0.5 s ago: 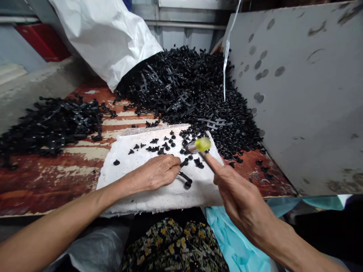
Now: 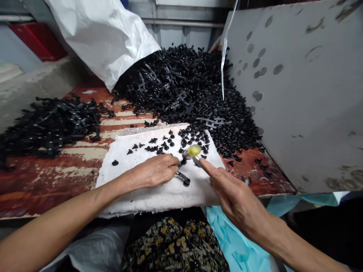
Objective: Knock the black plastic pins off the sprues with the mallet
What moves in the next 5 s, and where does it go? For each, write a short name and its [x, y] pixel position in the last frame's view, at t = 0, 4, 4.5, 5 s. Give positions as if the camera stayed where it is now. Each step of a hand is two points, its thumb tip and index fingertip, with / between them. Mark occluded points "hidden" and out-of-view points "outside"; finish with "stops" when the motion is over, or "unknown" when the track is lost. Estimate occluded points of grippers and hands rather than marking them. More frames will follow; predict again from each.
black plastic sprue: hidden hidden [160, 98] [137, 130]
left hand: [178, 168]/[172, 175] [162, 115]/[166, 115] [162, 97]/[163, 99] [153, 108]/[147, 120]

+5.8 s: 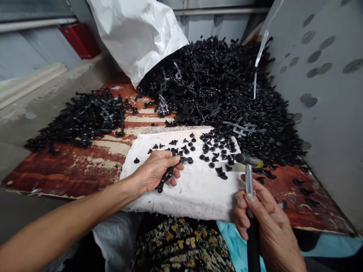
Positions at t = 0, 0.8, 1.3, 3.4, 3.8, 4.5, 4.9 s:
mallet with yellow and black tips: [250, 190] [250, 189] [250, 189] [227, 185] [205, 167] [212, 167] [245, 185]
black plastic sprue: [170, 170] [172, 172] [173, 173] [172, 171] [172, 168] [173, 169] [186, 175]
left hand: [180, 158]/[179, 164] [181, 160]/[180, 163] [182, 160]/[182, 164] [183, 160]/[180, 162] [183, 160]/[179, 162] [182, 159]/[180, 162] [193, 164]/[194, 173]
right hand: [244, 190]/[243, 180] [245, 190]/[244, 180] [245, 191]/[243, 180] [227, 199]/[225, 170] [219, 193]/[206, 164] [224, 191]/[207, 161] [245, 190]/[243, 167]

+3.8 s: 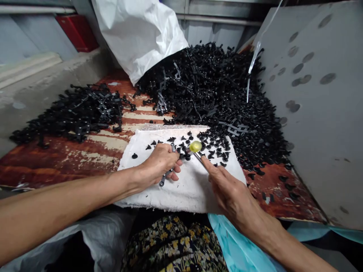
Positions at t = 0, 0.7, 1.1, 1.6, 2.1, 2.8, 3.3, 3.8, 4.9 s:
mallet with yellow and black tips: [203, 162] [209, 162] [239, 180] [244, 176] [245, 176] [246, 176] [245, 176] [241, 175] [230, 166]
black plastic sprue: [170, 164] [172, 165] [184, 171] [189, 164] stops
left hand: [182, 157]/[178, 158] [180, 156]/[179, 158] [191, 160]/[192, 169] [200, 154]/[199, 164] [205, 155]/[201, 161] [206, 156]/[200, 162] [204, 157]/[198, 165] [198, 159]/[195, 168] [198, 158]/[194, 165]
right hand: [215, 186]/[205, 158] [219, 185]/[206, 155] [239, 183]/[237, 163] [246, 178]/[242, 161] [248, 178]/[243, 162] [248, 178]/[243, 162] [247, 177]/[243, 161] [243, 179]/[237, 161] [231, 177]/[225, 152]

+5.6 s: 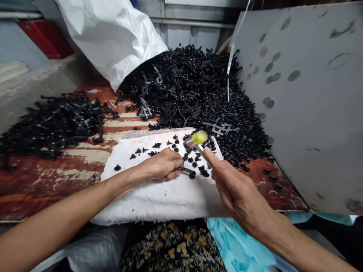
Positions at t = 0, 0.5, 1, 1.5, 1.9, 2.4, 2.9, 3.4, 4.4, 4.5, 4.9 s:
mallet with yellow and black tips: [208, 156] [220, 166] [203, 179] [224, 185] [222, 187] [215, 191] [235, 186] [234, 186] [221, 173] [218, 172] [209, 166]
black plastic sprue: [178, 168] [171, 170] [186, 201] [194, 193] [195, 192] [186, 184] [182, 172] [182, 171] [187, 176] stops
left hand: [182, 164]/[179, 171] [186, 166]/[178, 174] [197, 201]/[185, 210] [192, 190]/[187, 198] [201, 185]/[193, 189] [196, 165]/[190, 181] [186, 156]/[184, 169] [186, 157]/[185, 169] [192, 161]/[189, 173] [192, 162]/[189, 173] [189, 163]/[191, 172]
right hand: [218, 177]/[203, 149] [221, 171]/[213, 152] [202, 182]/[193, 170] [222, 188]/[215, 173] [219, 190]/[213, 176] [214, 195]/[209, 177] [232, 187]/[227, 174] [233, 187]/[228, 174] [222, 184]/[215, 155] [220, 183]/[212, 155] [219, 183]/[205, 156]

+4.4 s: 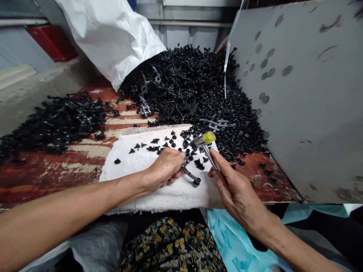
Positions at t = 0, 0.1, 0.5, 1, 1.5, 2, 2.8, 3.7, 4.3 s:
mallet with yellow and black tips: [214, 163] [210, 163] [203, 158] [205, 151] [200, 152] [226, 162] [213, 162] [221, 164] [220, 164]
black plastic sprue: [183, 168] [183, 168] [183, 169] [183, 168] [183, 168] [175, 181] [185, 174] [179, 153] [179, 153]
left hand: [188, 154]/[185, 165] [187, 155]/[185, 165] [186, 156]/[186, 164] [187, 158]/[185, 168] [187, 158]/[185, 167] [189, 172]/[182, 182] [195, 174]/[184, 172] [187, 151]/[178, 152] [187, 151]/[179, 153]
right hand: [215, 174]/[208, 146] [213, 174]/[204, 146] [213, 174]/[200, 148] [217, 173]/[203, 144] [215, 172]/[199, 147] [223, 167]/[222, 147] [204, 165]/[207, 149] [218, 164]/[218, 152] [218, 164]/[218, 153]

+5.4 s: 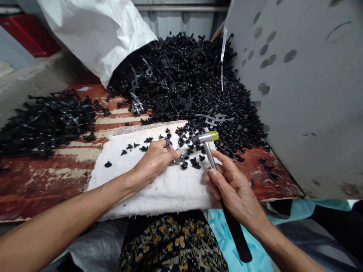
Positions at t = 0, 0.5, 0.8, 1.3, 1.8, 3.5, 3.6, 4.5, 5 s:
mallet with yellow and black tips: [213, 165] [207, 166] [206, 164] [206, 165] [223, 164] hidden hidden [217, 215] [221, 203]
black plastic sprue: hidden hidden hidden hidden hidden [141, 91] [156, 102] [182, 205] [174, 190]
left hand: [183, 152]/[175, 152] [183, 154]/[175, 154] [180, 153]/[175, 154] [179, 153]/[175, 154] [179, 154]/[176, 155] [138, 94]/[135, 90] [145, 104]/[143, 100] [193, 196]/[186, 190] [184, 182]/[179, 181]
right hand: [209, 167]/[207, 150] [207, 174]/[200, 150] [214, 179]/[201, 154] [218, 179]/[203, 152] [223, 180]/[212, 150] unknown

